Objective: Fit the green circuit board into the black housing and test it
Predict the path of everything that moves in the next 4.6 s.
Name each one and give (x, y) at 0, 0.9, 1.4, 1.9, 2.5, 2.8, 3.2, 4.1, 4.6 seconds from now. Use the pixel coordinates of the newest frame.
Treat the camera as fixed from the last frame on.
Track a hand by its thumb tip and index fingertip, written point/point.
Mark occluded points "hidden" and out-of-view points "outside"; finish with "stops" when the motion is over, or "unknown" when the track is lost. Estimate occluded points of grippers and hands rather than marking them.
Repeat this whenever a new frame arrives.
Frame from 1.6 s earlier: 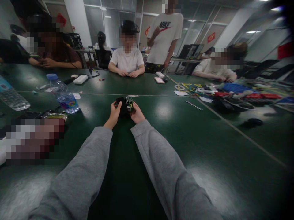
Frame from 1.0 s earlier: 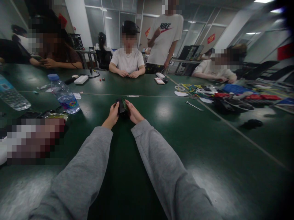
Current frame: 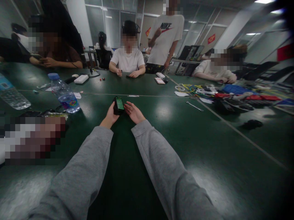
black plastic housing: (118, 107) (126, 105) (130, 105) (131, 105) (132, 104) (131, 103) (130, 102) (120, 87) (118, 106)
green circuit board: (119, 104) hidden hidden hidden hidden hidden hidden (133, 105) (133, 105)
left hand: (115, 102)/(120, 101) (122, 105)/(121, 100) (128, 106)/(126, 101) (130, 107)/(128, 100) (136, 110)/(131, 98) (134, 108)/(130, 98) (133, 107)/(129, 96) (117, 88)/(120, 84) (114, 101)/(118, 103)
right hand: (131, 103)/(128, 102) (132, 104)/(130, 102) (134, 104)/(131, 103) (135, 104)/(131, 104) (135, 104)/(132, 104) (135, 104)/(132, 104) (136, 104)/(133, 103) stops

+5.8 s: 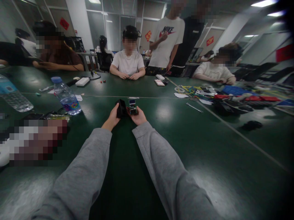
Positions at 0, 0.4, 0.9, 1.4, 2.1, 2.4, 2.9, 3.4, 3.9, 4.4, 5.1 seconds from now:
black plastic housing: (121, 109) (123, 109) (123, 109) (123, 109) (123, 109) (123, 109) (116, 109) (121, 109) (123, 109) (127, 108) (131, 108)
green circuit board: (133, 107) (131, 108) (131, 108) (131, 108) (129, 108) (128, 108) (116, 105) (123, 107) hidden hidden hidden
left hand: (119, 104)/(122, 105) (122, 104)/(121, 105) (122, 104)/(121, 105) (123, 105)/(119, 104) (122, 105)/(119, 104) (123, 105)/(119, 104) (112, 105)/(117, 104) (119, 104)/(122, 105) (121, 105)/(122, 104) (124, 103)/(126, 104) (130, 104)/(127, 99)
right hand: (136, 106)/(131, 104) (134, 106)/(131, 105) (134, 105)/(130, 104) (133, 103)/(131, 104) (131, 106)/(132, 104) (130, 106)/(130, 103) (134, 106)/(128, 106) (134, 106)/(128, 105) (132, 106)/(128, 105) (132, 106)/(129, 106) (135, 108)/(131, 106)

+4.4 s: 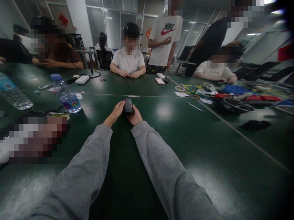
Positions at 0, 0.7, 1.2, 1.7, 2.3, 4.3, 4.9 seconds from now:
black plastic housing: (128, 106) (131, 106) (132, 106) (132, 104) (131, 100) hidden (123, 108)
left hand: (125, 101)/(126, 102) (130, 103)/(127, 97) (135, 109)/(129, 97) (135, 107)/(128, 95) (134, 104)/(127, 92) unknown

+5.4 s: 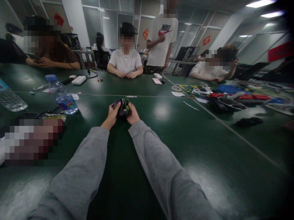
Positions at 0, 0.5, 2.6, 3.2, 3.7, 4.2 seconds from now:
green circuit board: (127, 106) (125, 106) (118, 106) (121, 106) (124, 107) hidden

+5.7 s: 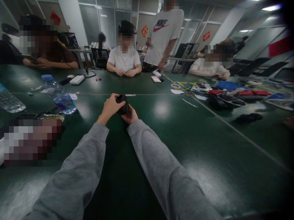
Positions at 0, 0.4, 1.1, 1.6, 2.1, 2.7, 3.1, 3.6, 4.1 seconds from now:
black plastic housing: (122, 103) (116, 99) (113, 108) stops
green circuit board: hidden (127, 105) (129, 105) (129, 104) (128, 105) (127, 106) (126, 101) (117, 102) (114, 105)
left hand: (124, 103)/(120, 97) (114, 97)/(114, 94) (109, 102)/(115, 103) stops
right hand: (127, 104)/(124, 103) (131, 104)/(126, 102) (133, 104)/(126, 101) (132, 104)/(126, 102) (131, 104)/(125, 102) (130, 105)/(125, 102) (128, 99)/(126, 97) (118, 101)/(119, 95) (121, 99)/(120, 98)

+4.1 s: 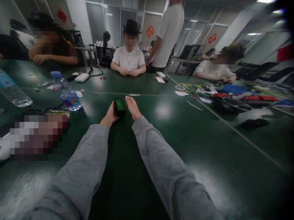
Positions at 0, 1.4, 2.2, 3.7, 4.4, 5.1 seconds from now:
black plastic housing: (119, 108) (129, 105) (132, 105) (122, 103) (119, 106) (119, 106)
green circuit board: (119, 104) hidden hidden (134, 104) (134, 105) (132, 105)
left hand: (115, 101)/(122, 102) (123, 102)/(124, 100) (129, 103)/(128, 98) (122, 102)/(123, 100) (116, 97)/(124, 102) (115, 99)/(123, 101)
right hand: (127, 99)/(126, 97) (133, 103)/(131, 103) (136, 103)/(131, 102) (137, 103)/(133, 101) (137, 103)/(132, 101) (135, 103)/(130, 101)

